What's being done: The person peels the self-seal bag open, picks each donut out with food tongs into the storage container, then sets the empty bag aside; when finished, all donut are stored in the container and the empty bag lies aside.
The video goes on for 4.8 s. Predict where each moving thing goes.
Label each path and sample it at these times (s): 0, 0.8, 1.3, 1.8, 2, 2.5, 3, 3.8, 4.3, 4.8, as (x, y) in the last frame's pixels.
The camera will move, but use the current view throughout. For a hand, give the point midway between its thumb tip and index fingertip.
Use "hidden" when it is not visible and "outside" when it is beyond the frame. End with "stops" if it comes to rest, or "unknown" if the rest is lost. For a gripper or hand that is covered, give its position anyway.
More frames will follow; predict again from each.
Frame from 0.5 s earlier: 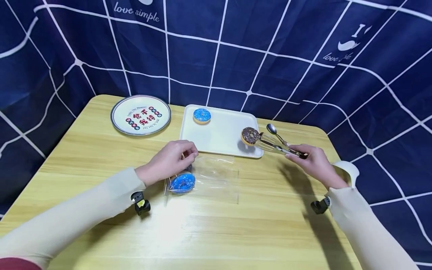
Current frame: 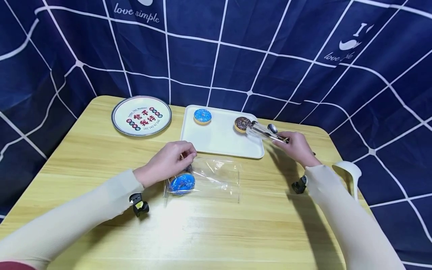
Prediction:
metal food tongs: (266, 133) (259, 132) (264, 129) (277, 148) (275, 161) (255, 170) (237, 169) (223, 169) (221, 171) (220, 172)
right hand: (281, 139) (272, 136) (276, 135) (284, 151) (283, 163) (264, 172) (245, 171) (233, 170) stops

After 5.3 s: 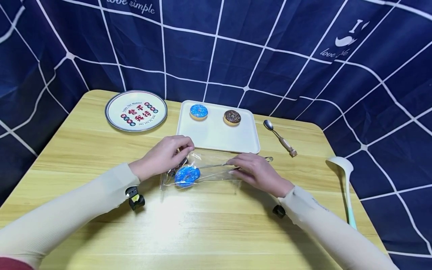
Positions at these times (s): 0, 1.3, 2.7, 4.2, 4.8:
metal food tongs: (226, 168) (277, 154) (226, 139) (237, 141) (265, 155)
blue sprinkled donut: (187, 176) (246, 145) (196, 133) stops
right hand: (235, 170) (291, 160) (237, 146) (247, 145) (276, 159)

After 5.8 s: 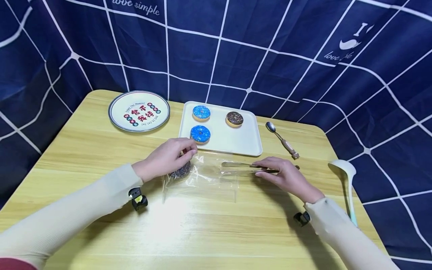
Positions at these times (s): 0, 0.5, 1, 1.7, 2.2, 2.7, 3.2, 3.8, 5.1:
metal food tongs: (253, 168) (261, 170) (243, 169) (222, 166) (215, 168) (215, 168) (222, 169) (243, 170) (268, 156)
chocolate sprinkled donut: (180, 169) (180, 169) (180, 169) (180, 169) (180, 169) (179, 170) (185, 170) (209, 171) (235, 139)
clear self-seal plastic bag: (202, 175) (202, 175) (202, 176) (203, 175) (203, 174) (204, 174) (201, 174) (195, 173) (189, 178)
left hand: (200, 153) (200, 153) (200, 154) (202, 153) (203, 153) (203, 155) (199, 155) (194, 154) (197, 179)
right hand: (263, 171) (269, 172) (253, 171) (230, 169) (224, 170) (225, 171) (234, 172) (257, 175) (275, 159)

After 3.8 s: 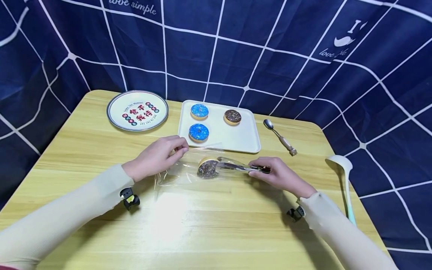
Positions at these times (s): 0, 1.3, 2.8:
metal food tongs: (242, 167) (266, 153) (282, 156)
chocolate sprinkled donut: (209, 168) (234, 137) (235, 134)
left hand: (193, 152) (196, 177) (195, 180)
right hand: (256, 171) (273, 156) (286, 156)

